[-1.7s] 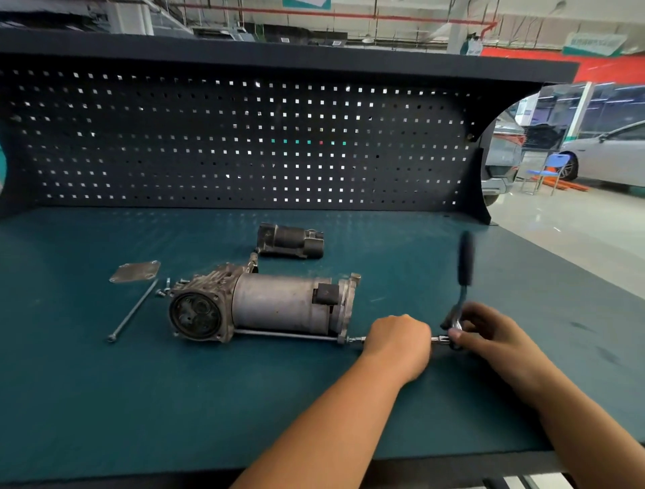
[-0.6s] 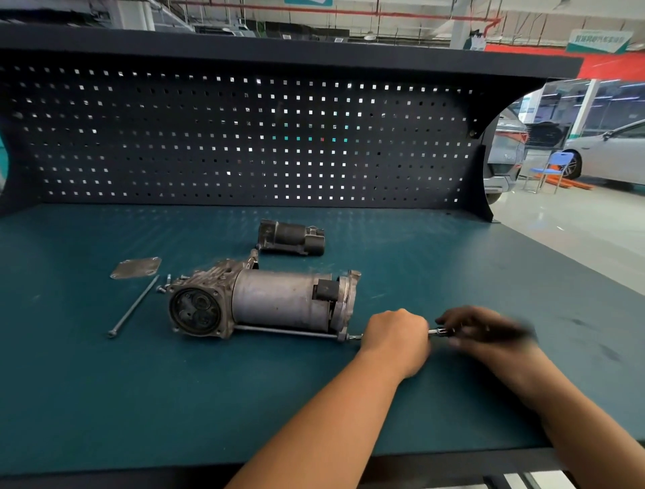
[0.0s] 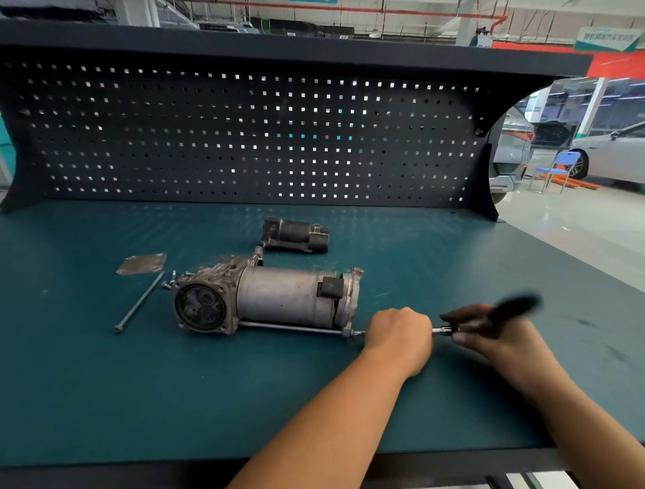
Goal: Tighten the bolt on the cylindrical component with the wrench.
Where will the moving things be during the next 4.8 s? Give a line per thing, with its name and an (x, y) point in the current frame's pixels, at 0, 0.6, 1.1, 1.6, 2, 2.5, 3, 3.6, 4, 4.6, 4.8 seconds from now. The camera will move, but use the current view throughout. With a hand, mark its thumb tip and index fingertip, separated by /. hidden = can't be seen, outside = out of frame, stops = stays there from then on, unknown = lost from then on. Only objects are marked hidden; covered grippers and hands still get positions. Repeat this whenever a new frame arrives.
ratchet wrench with black grip and extension: (466, 326) (458, 309) (459, 310) (457, 312) (456, 312) (456, 310) (459, 318) (470, 332) (449, 312) (454, 309) (462, 310)
right hand: (452, 337)/(450, 327) (448, 314)/(452, 331) (450, 314)/(453, 333) (454, 312)/(456, 332) (450, 315)/(450, 325) (448, 315)/(451, 330) (453, 327)/(450, 326) (450, 342)/(445, 330) (444, 318)/(446, 333) (442, 323)/(448, 324) (442, 335)/(453, 324)

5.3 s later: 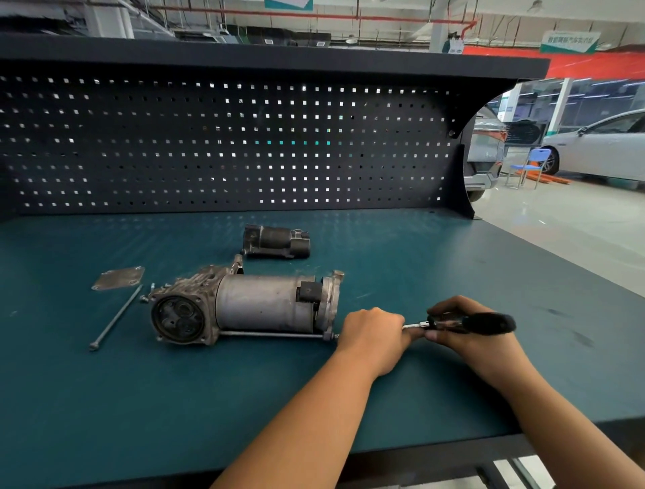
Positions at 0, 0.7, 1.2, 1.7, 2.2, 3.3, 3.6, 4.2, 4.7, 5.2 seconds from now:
ratchet wrench with black grip and extension: (443, 324) (443, 325) (444, 309) (433, 309) (437, 316) (432, 310) (432, 310) (435, 309) (433, 302) (439, 320)
left hand: (423, 322)/(393, 334) (413, 322)/(389, 329) (409, 319)/(393, 328) (412, 322)/(391, 329) (404, 321)/(392, 328) (407, 323)/(392, 330) (409, 324)/(393, 330) (408, 328)/(398, 328) (404, 320)/(390, 323) (407, 321)/(391, 323)
right hand: (422, 335)/(429, 316) (431, 337)/(427, 319) (430, 317)/(430, 316) (421, 323)/(430, 328) (427, 327)/(429, 323) (425, 325)/(437, 326) (425, 327)/(429, 317) (427, 303)/(422, 314) (423, 300)/(419, 307) (434, 328)/(427, 317)

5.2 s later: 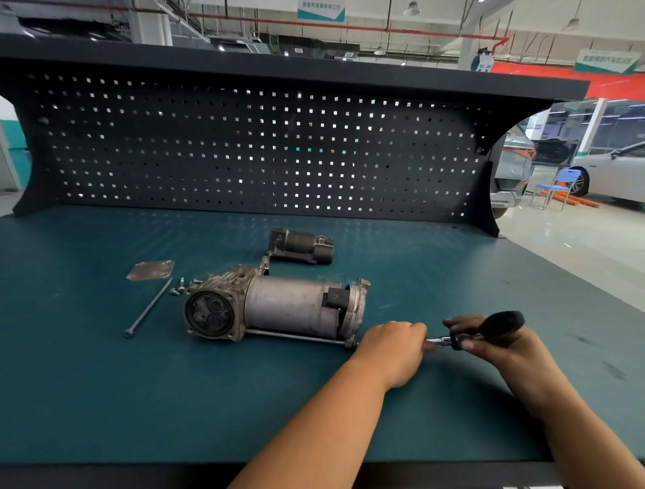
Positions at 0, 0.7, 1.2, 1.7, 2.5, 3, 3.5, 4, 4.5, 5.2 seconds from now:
ratchet wrench with black grip and extension: (464, 337) (465, 328) (462, 324) (455, 329) (461, 324) (461, 330) (460, 332) (458, 328) (458, 334) (458, 323)
left hand: (430, 336)/(413, 336) (432, 339)/(425, 343) (438, 342)/(424, 345) (439, 341)/(428, 342) (444, 342)/(427, 340) (448, 350)/(428, 341) (451, 346)/(427, 340) (449, 344)/(431, 339) (453, 351)/(436, 343) (445, 336)/(425, 340)
right hand: (457, 345)/(452, 333) (459, 328)/(459, 309) (447, 321)/(447, 318) (445, 317)/(447, 330) (447, 320)/(443, 318) (451, 319)/(450, 329) (449, 320)/(456, 342) (450, 316)/(447, 333) (451, 321)/(457, 344) (447, 330)/(446, 323)

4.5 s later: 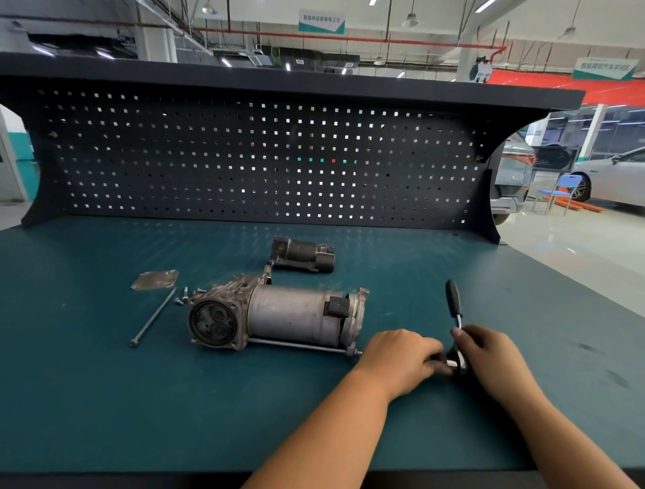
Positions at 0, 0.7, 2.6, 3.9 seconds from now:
left hand: (453, 359)/(436, 350) (445, 344)/(425, 348) (439, 356)/(423, 351) (442, 353)/(427, 354)
right hand: (451, 329)/(457, 352) (447, 338)/(446, 331) (380, 283)/(395, 270) (452, 348)/(445, 342)

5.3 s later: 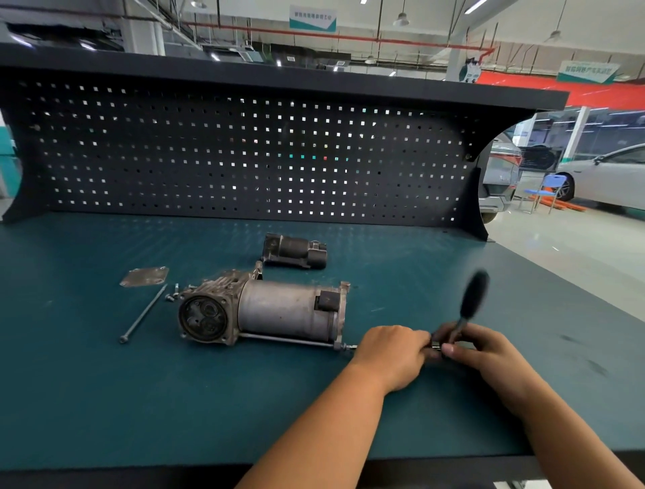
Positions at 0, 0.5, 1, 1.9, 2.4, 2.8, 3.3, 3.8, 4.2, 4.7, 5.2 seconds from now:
ratchet wrench with black grip and extension: (450, 337) (443, 326) (442, 327) (443, 327) (441, 326) (439, 331) (441, 330) (438, 328) (443, 325) (448, 340) (443, 328)
right hand: (438, 349)/(431, 342) (434, 340)/(428, 339) (436, 334)/(433, 341) (434, 339)/(431, 339) (435, 338)/(432, 340) (437, 329)/(439, 345) (434, 335)/(434, 342) (429, 339)/(427, 336) (434, 335)/(434, 341) (437, 355)/(434, 338) (436, 338)/(433, 339)

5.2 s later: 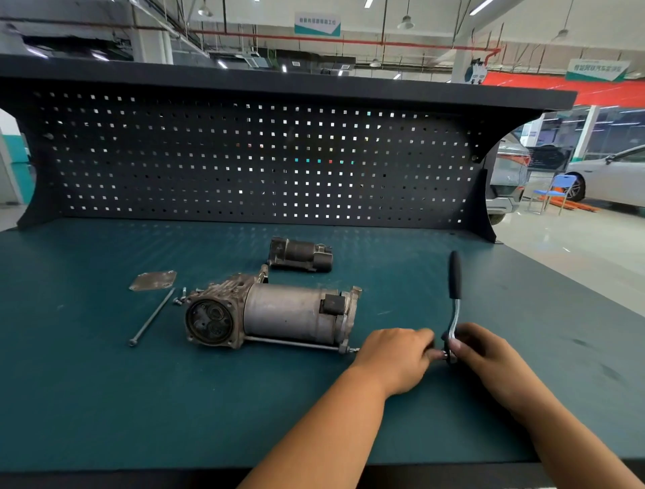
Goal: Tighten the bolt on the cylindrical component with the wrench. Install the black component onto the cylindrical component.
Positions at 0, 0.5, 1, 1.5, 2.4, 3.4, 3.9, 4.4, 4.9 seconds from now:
ratchet wrench with black grip and extension: (450, 333) (447, 336) (457, 341) (458, 339) (449, 335) (492, 344) (462, 351) (464, 344) (464, 344)
left hand: (440, 344)/(422, 343) (441, 350)/(423, 348) (435, 347)/(419, 349) (442, 352)/(423, 353) (441, 355)/(422, 350) (357, 364)/(340, 274) (250, 329)/(191, 278) (285, 383)/(271, 293) (304, 382)/(304, 298)
right hand: (443, 343)/(441, 344) (442, 339)/(442, 348) (445, 350)/(442, 347) (446, 349)/(440, 344) (441, 346)/(441, 333) (485, 326)/(485, 340) (452, 336)/(492, 341) (316, 345)/(342, 278) (313, 333)/(334, 286)

